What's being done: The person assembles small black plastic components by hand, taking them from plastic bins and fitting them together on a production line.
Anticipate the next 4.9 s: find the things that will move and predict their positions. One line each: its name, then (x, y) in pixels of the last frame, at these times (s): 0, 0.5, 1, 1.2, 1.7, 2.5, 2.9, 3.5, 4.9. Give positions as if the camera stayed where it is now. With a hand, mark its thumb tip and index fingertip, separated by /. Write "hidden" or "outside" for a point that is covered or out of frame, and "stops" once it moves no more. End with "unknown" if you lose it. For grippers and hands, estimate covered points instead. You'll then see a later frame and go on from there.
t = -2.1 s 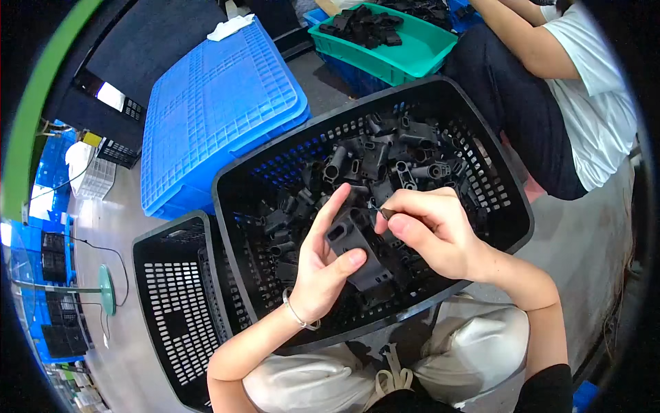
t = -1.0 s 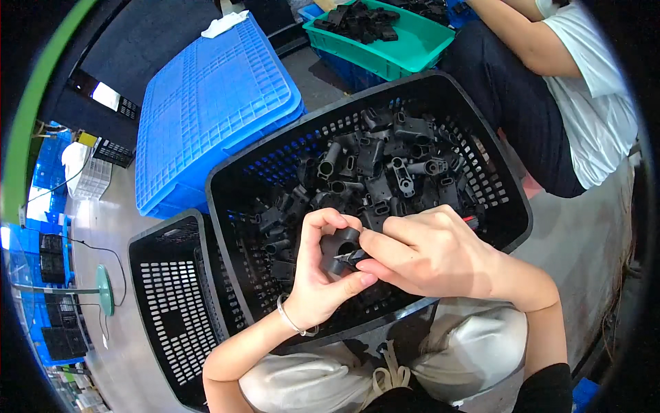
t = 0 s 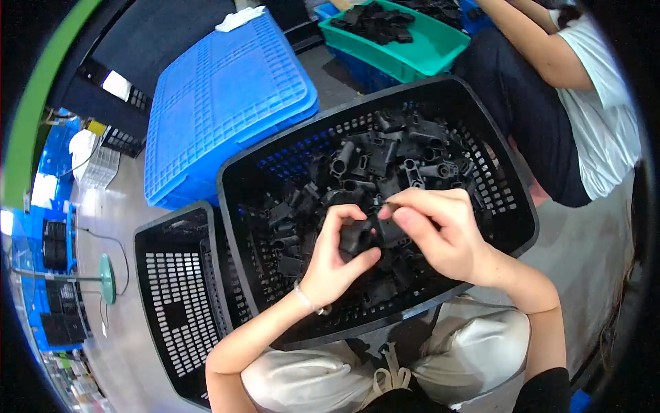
red-handled trimming knife: (386, 211) (353, 224) (368, 217) (372, 220) (334, 234) (266, 258) (357, 225) (430, 216) (380, 244)
black plastic housing: hidden (191, 253) (191, 253) (197, 250) (205, 248) (184, 269) (313, 227) (393, 227) (352, 235)
left hand: (375, 256)/(361, 218) (347, 232)/(336, 240) (327, 243)/(319, 248) (243, 218)/(240, 235) (218, 259)/(209, 244) (189, 268)/(189, 261) (330, 276)/(297, 180) (362, 216)/(397, 202) (334, 255)/(356, 210)
right hand: (391, 217)/(390, 211) (352, 234)/(352, 230) (367, 223)/(367, 232) (374, 226)/(372, 234) (395, 230)/(397, 233) (268, 269)/(262, 257) (334, 248)/(304, 190) (415, 236)/(426, 210) (379, 256)/(387, 229)

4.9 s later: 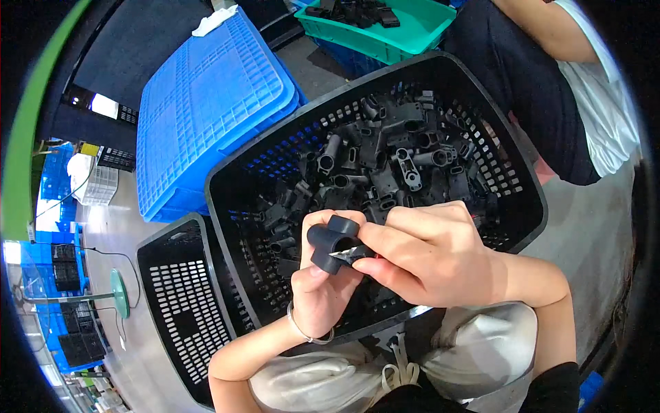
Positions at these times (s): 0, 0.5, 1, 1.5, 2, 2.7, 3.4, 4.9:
red-handled trimming knife: (363, 253) (358, 250) (354, 255) (353, 257) (352, 261) (352, 265) (373, 259) (375, 281)
black plastic housing: (334, 244) (330, 242) (325, 250) (323, 248) (320, 254) (318, 260) (340, 261) (357, 291)
left hand: (313, 269)/(338, 214) (314, 263)/(332, 211) (319, 274)/(322, 220) (317, 275)/(319, 217) (316, 279)/(312, 220) (316, 286)/(306, 222) (384, 269)/(333, 228) (386, 282)/(349, 259)
right hand: (363, 266)/(370, 236) (358, 260)/(364, 237) (356, 265)/(359, 236) (353, 268)/(358, 237) (352, 272)/(351, 236) (348, 275)/(349, 239) (375, 269)/(339, 233) (380, 287)/(379, 272)

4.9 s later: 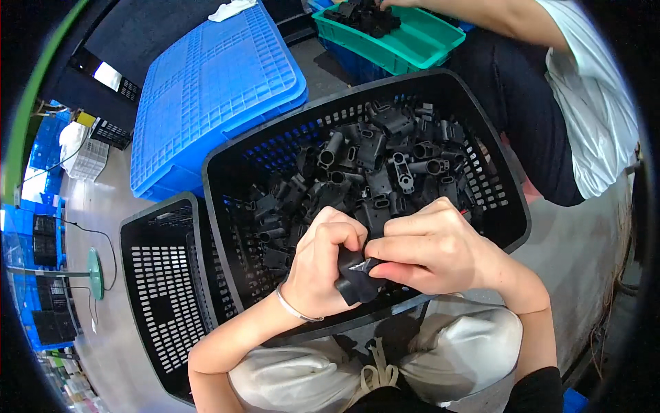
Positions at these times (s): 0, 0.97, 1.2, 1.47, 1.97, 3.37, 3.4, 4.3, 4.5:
red-handled trimming knife: (373, 265) (383, 273) (383, 271) (379, 267) (378, 271) (389, 280) (387, 279) (375, 239) (344, 234)
black plastic housing: (355, 275) (359, 277) (359, 276) (355, 273) (359, 278) (353, 255) (354, 256) hidden hidden
black plastic housing: hidden hidden hidden hidden hidden hidden hidden (222, 239) (243, 233)
left hand: (379, 272)/(351, 242) (383, 278)/(357, 246) (381, 275)/(356, 243) (380, 275)/(353, 243) (385, 279)/(357, 246) (368, 268)/(345, 221) (368, 268)/(346, 221) (202, 229)/(199, 226) (255, 250)/(250, 234)
right hand: (377, 273)/(378, 257) (391, 280)/(385, 264) (392, 279)/(385, 262) (387, 275)/(380, 257) (383, 278)/(384, 262) (390, 279)/(346, 257) (390, 284)/(345, 261) (361, 226)/(352, 212) (325, 214)/(320, 201)

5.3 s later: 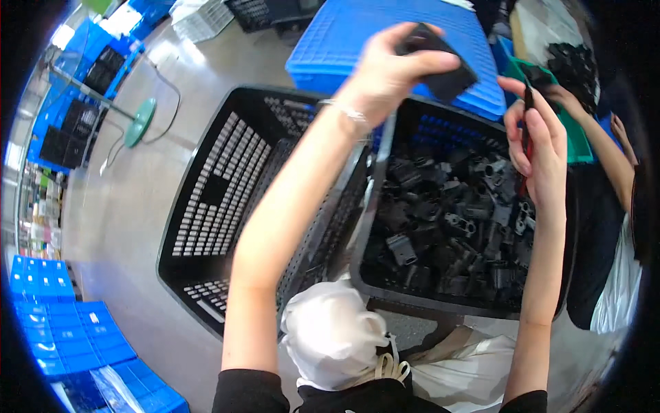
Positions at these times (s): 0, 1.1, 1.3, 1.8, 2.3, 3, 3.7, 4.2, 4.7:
red-handled trimming knife: (527, 139) (609, 210) (607, 211) (614, 230) (604, 225) (603, 219) (591, 220) (593, 226) (594, 226)
black plastic housing: (437, 62) (607, 192) (610, 196) (604, 200) (597, 214) (594, 215) (580, 211) (583, 216) (590, 219)
left hand: (451, 61)/(440, 34) (589, 215)/(604, 157) (591, 215)/(604, 157) (583, 215)/(603, 170) (575, 216)/(610, 177) (584, 210)/(595, 192) (573, 211)/(581, 190) (577, 216)/(586, 192) (583, 214)/(592, 197)
right hand: (527, 104)/(500, 82) (608, 217)/(609, 215) (606, 219)/(607, 217) (614, 232)/(614, 225) (605, 233)/(607, 214) (601, 226)/(602, 216) (591, 227)/(592, 218) (592, 235)/(594, 219) (592, 235)/(595, 221)

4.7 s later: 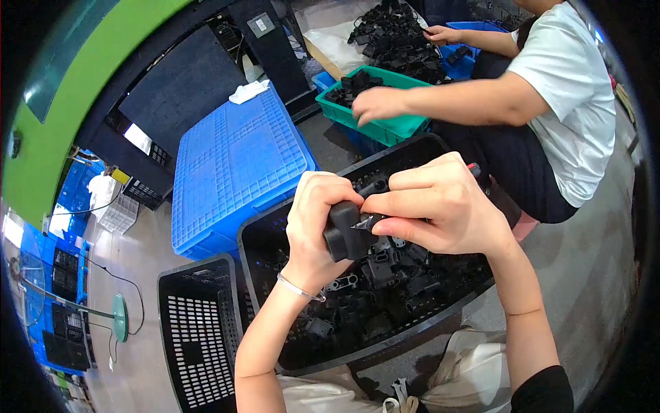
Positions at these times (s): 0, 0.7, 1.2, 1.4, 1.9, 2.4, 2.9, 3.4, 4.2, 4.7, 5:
red-handled trimming knife: (374, 222) (370, 230) (375, 228) (373, 225) (381, 209) (417, 222) (441, 230) (457, 236) (430, 221) (413, 211) (375, 106)
black plastic housing: (349, 230) (346, 241) (352, 236) (351, 234) (361, 222) (342, 223) hidden hidden hidden hidden hidden
left hand: (374, 213)/(348, 201) (384, 219)/(345, 208) (384, 222)/(355, 209) (379, 219)/(354, 208) (376, 235)/(365, 201) (322, 189)/(358, 199) (405, 281)/(416, 244) (308, 282)/(296, 272) (329, 294)/(303, 269) (399, 315)/(382, 304) (406, 312)/(391, 309)
right hand: (376, 234)/(376, 213) (369, 239)/(370, 220) (377, 235)/(385, 219) (376, 237)/(384, 221) (378, 225)/(384, 209) (402, 195)/(399, 198) (411, 191)/(395, 181) (412, 252)/(403, 247) (390, 230)/(382, 216) (408, 213)/(407, 212) (374, 113)/(373, 108)

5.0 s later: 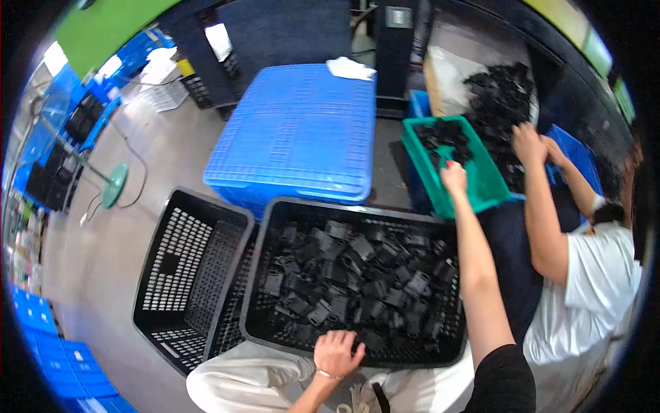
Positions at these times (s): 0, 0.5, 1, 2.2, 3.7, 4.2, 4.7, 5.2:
red-handled trimming knife: (450, 164) (439, 210) (401, 312) (356, 319) (351, 315) (355, 317) hidden hidden
black plastic housing: hidden (448, 145) (377, 277) (338, 309) (333, 312) (339, 315) hidden hidden
left hand: (361, 345)/(352, 337) (364, 346)/(356, 340) (366, 337)/(362, 320) (354, 304)/(343, 289) (351, 303)/(339, 292) (359, 308)/(345, 296) (371, 319)/(368, 305) (369, 314)/(370, 293)
right hand: (445, 170)/(446, 163) (437, 159)/(445, 138) (393, 302)/(372, 256) (355, 323)/(356, 311) (345, 320)/(352, 311) (352, 323)/(357, 315) (457, 198)/(457, 191) (454, 194)/(456, 190)

